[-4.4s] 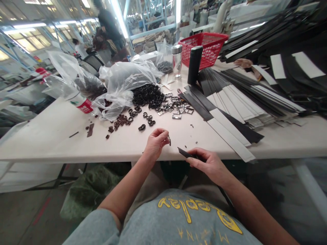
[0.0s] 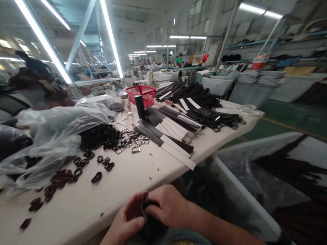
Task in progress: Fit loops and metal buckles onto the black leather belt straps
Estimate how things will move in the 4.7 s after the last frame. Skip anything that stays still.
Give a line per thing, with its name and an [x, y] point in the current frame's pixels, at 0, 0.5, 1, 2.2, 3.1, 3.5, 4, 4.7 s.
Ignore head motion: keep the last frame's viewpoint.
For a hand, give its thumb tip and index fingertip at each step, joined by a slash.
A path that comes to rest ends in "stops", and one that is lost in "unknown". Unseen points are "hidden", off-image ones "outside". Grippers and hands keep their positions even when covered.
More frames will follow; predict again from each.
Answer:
black leather belt strap: [150, 216] [153, 211] [163, 194] [142, 155] [133, 156] stops
metal buckle: [145, 201] [137, 205] [151, 214] [147, 180] [144, 182] [143, 184] [144, 185] hidden
small dark belt loop: hidden hidden hidden hidden [96, 174] [118, 166] [136, 168] [136, 168]
left hand: [143, 217]/[145, 195] [139, 211]/[135, 214] [156, 216]/[159, 220] [151, 181]/[153, 180] [99, 176]/[100, 176] [116, 171]/[117, 173] [134, 173]/[131, 169] [136, 173]/[136, 168]
right hand: [147, 210]/[149, 212] [169, 220]/[161, 209] [161, 180]/[163, 189] [145, 172]/[141, 177] [140, 171]/[141, 176] [138, 172]/[140, 178] [137, 174]/[139, 179] [136, 177]/[140, 183]

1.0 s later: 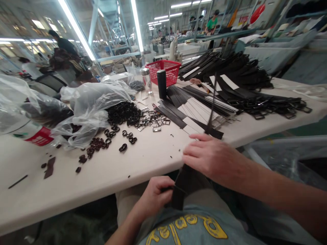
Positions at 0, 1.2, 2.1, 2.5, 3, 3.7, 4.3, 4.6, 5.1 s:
black leather belt strap: [187, 174] [165, 134] [157, 134] stops
metal buckle: [173, 187] [169, 159] [167, 160] [166, 161] [166, 162] hidden hidden hidden [168, 163]
small dark belt loop: hidden hidden [122, 145] [142, 142] [159, 146] [159, 145] [160, 146] [164, 149] [165, 151]
left hand: [178, 190]/[181, 194] [173, 160]/[174, 159] [125, 147]/[126, 148] [140, 145]/[141, 147] [158, 150]/[154, 146] [159, 150]/[158, 146] [160, 150]/[161, 147] [163, 152]/[162, 149] [164, 156]/[169, 151]
right hand: [188, 161]/[189, 169] [168, 151]/[163, 154] [164, 149]/[163, 154] [162, 150]/[162, 155] [161, 151]/[161, 156] [158, 154]/[162, 160] [159, 154]/[160, 158] [161, 156]/[161, 157] [163, 157]/[164, 158]

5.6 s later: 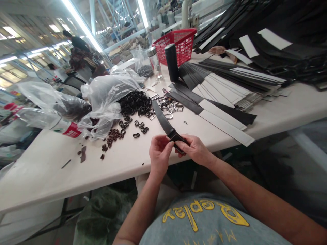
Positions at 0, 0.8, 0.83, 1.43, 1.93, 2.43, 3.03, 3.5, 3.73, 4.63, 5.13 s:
black leather belt strap: [166, 125] [153, 128] [152, 128] [151, 124] [219, 75] [281, 47] stops
black leather belt strap: [202, 113] [202, 113] [202, 113] [202, 113] [202, 113] [202, 113] [198, 111] [197, 112] [184, 144] [192, 165] [184, 166]
left hand: [171, 141]/[164, 136] [171, 138]/[172, 134] [171, 138]/[172, 135] [172, 141]/[176, 136] [177, 142]/[178, 138] [179, 142]/[182, 139] [181, 144]/[183, 140] [178, 142]/[177, 134] [164, 138]/[166, 132] [160, 160]/[157, 149] [178, 167]/[173, 150]
right hand: [174, 142]/[173, 144] [172, 144]/[172, 146] [172, 144]/[172, 146] [176, 145]/[178, 147] [245, 79]/[241, 90] [224, 98]/[224, 94] [189, 112]/[195, 108] [197, 111]/[195, 113] [203, 146]/[197, 147] [226, 166]/[216, 155] [184, 173]/[180, 159]

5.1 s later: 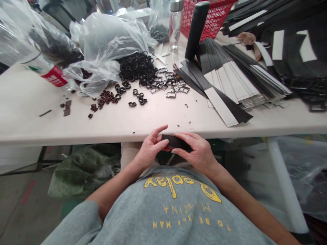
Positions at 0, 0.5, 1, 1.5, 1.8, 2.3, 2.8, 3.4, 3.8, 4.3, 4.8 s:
black leather belt strap: [175, 142] [173, 143] [182, 137] [199, 131] [194, 128] [184, 128] [183, 135] [183, 137] [179, 140] [180, 138] [185, 137]
black belt loop: [132, 104] [132, 104] [132, 104] [133, 104] [140, 109] [155, 119] [176, 133] [176, 135] [173, 135] [183, 140] hidden
left hand: [169, 141]/[168, 126] [171, 146]/[174, 137] [176, 148]/[176, 153] [132, 105]/[134, 107] [140, 104]/[140, 109] [173, 121]/[169, 120] [173, 123]/[179, 126] [180, 138]/[183, 134] [171, 132]/[176, 128] [181, 139]/[182, 128] [187, 135]/[187, 135]
right hand: [173, 147]/[173, 135] [176, 146]/[176, 147] [187, 140]/[184, 140] [199, 134]/[197, 131] [193, 129]/[192, 128] [183, 128]/[182, 130] [182, 138]/[180, 138] [179, 140]/[174, 133] [179, 149]/[178, 140] [182, 147]/[180, 137] [184, 141]/[180, 142]

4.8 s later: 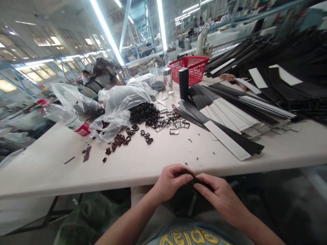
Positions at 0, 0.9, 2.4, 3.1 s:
black leather belt strap: [194, 179] [207, 174] [191, 180] [187, 179]
metal buckle: hidden [176, 158] [191, 179] [192, 178]
left hand: [195, 178]/[196, 176] [178, 175]/[177, 158] [187, 176]/[188, 171] [192, 186]/[191, 179]
right hand: [194, 184]/[190, 185] [207, 174]/[203, 176] [195, 184]/[189, 184] [188, 186]/[190, 196]

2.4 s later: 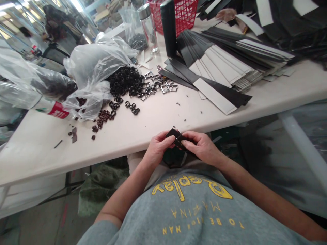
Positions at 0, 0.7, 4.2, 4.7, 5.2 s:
black leather belt strap: [179, 140] [175, 139] hidden [170, 112] [180, 106]
black belt loop: hidden hidden hidden [170, 117] [180, 117]
metal buckle: [178, 138] [179, 137] hidden [169, 137] [182, 136]
left hand: [175, 136]/[176, 132] [178, 144]/[179, 139] unknown
right hand: [182, 142]/[177, 143] [176, 144]/[178, 152] unknown

